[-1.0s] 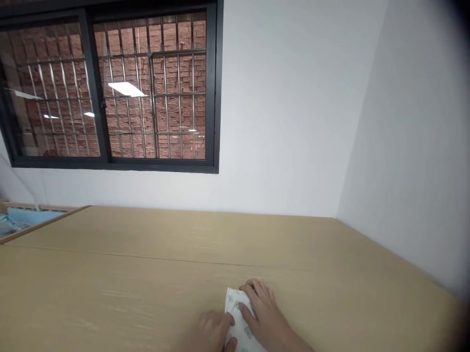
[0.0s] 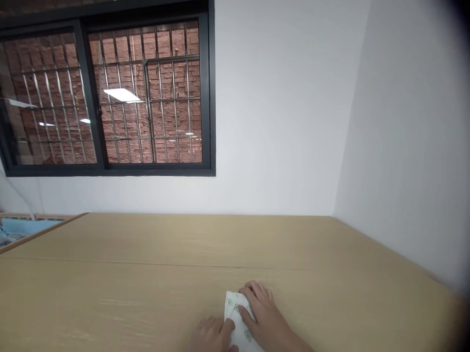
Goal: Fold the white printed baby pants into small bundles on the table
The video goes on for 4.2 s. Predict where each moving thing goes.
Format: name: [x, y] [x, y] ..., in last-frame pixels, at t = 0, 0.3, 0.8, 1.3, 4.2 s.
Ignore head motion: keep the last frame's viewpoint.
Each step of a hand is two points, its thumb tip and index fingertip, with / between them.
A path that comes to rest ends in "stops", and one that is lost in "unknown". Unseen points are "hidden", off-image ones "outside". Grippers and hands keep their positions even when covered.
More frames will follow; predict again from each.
white printed baby pants: [240, 326] [240, 325] [242, 332] [247, 347] [220, 350]
left hand: [230, 349]/[231, 332] [230, 349]/[231, 333] [230, 351]/[232, 334] [218, 344]/[230, 332] unknown
right hand: [242, 305]/[239, 302] [243, 304]/[239, 302] [243, 305]/[238, 301] [247, 290]/[244, 280] [249, 326]/[230, 325]

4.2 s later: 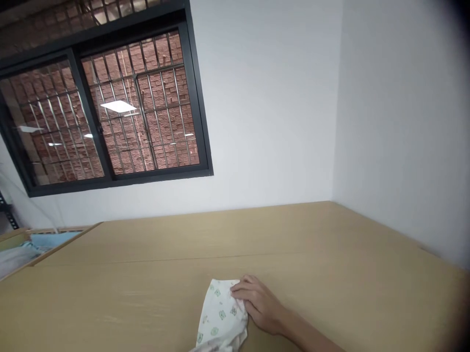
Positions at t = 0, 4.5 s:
white printed baby pants: [222, 321] outside
right hand: [245, 301]/[230, 302] outside

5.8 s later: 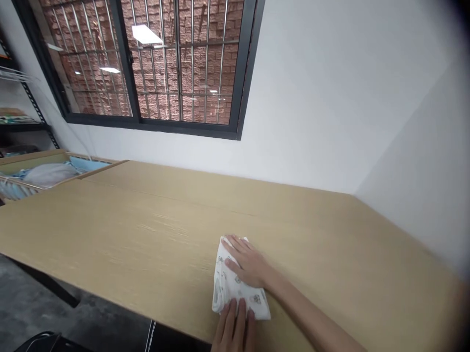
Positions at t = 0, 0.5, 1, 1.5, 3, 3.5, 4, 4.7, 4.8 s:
white printed baby pants: [236, 284] [241, 274] [243, 265] [242, 262] [241, 271] [241, 271] [241, 270] [240, 269] [239, 266]
left hand: [270, 351]/[253, 312] [246, 300]/[247, 299] [238, 237]/[231, 243] [232, 249]/[227, 242] [232, 245]/[229, 241] [231, 244]/[233, 242] [231, 244]/[233, 242] [229, 243]/[233, 240] [228, 240]/[231, 238]
right hand: [227, 261]/[222, 241] [244, 247]/[239, 236] [266, 235]/[261, 236] [260, 238]/[258, 246] [256, 239]/[253, 244] [257, 239]/[253, 245] [257, 239]/[254, 245] [257, 237]/[253, 243] [257, 236]/[254, 240]

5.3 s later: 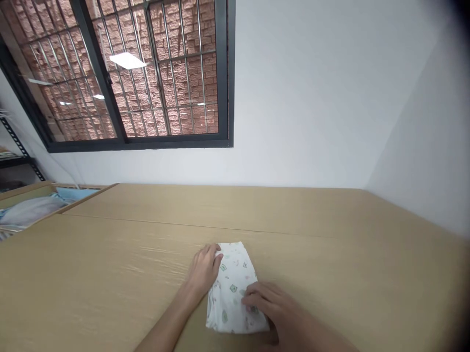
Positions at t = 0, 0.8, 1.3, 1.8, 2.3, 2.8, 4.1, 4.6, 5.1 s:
white printed baby pants: [234, 289] [250, 271] [250, 270] [254, 277] [254, 279] [254, 282] [250, 279] [249, 283] [250, 287]
left hand: [219, 254]/[221, 252] [243, 301]/[241, 275] [237, 278]/[240, 273] [237, 271]/[235, 273] [239, 270]/[235, 273] [241, 272]/[234, 278] [234, 265]/[235, 262] [234, 264]/[233, 263] [236, 266]/[235, 267]
right hand: outside/[245, 308] [270, 272]/[270, 282] [265, 292]/[263, 284] [265, 275]/[259, 273] [267, 274]/[263, 275] [266, 277]/[261, 287] [261, 272]/[258, 263] [262, 271]/[259, 273] [261, 273]/[261, 278]

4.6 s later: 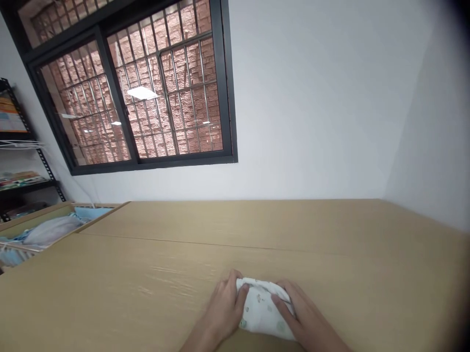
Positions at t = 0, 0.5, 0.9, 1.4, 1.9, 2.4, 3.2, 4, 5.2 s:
white printed baby pants: [262, 308] [263, 313] [263, 315] [264, 316] [264, 316] [258, 308] [262, 299] [266, 302] [274, 318]
left hand: [244, 286]/[244, 285] [247, 289]/[246, 289] [248, 291]/[245, 293] [248, 293]/[246, 298] [247, 293]/[244, 297] [241, 283]/[240, 291] [262, 320]/[256, 297] [251, 302]/[250, 300] [264, 313]/[259, 291]
right hand: [274, 294]/[272, 297] [274, 297]/[275, 303] [275, 299]/[273, 301] [275, 300]/[274, 303] [276, 299]/[272, 288] [273, 331]/[262, 298] [279, 308]/[266, 299] [275, 307]/[270, 302] unknown

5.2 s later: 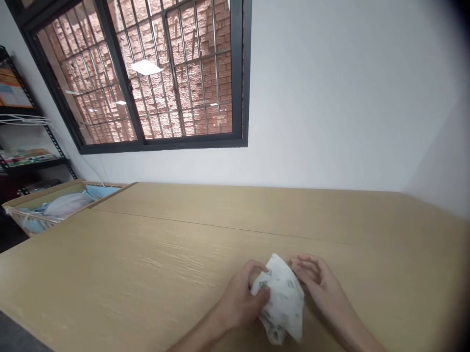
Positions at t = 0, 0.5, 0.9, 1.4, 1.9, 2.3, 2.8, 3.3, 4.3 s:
white printed baby pants: [280, 298] [276, 301] [276, 282] [272, 285] [271, 285] [270, 285] [270, 287] [270, 286] [273, 295]
left hand: [270, 293]/[266, 273] [271, 304]/[276, 291] [290, 346]/[301, 338] outside/[304, 342] [296, 348]/[294, 348] [294, 344]/[296, 347] [291, 345]/[293, 344] [258, 307]/[272, 295] [260, 288]/[252, 287]

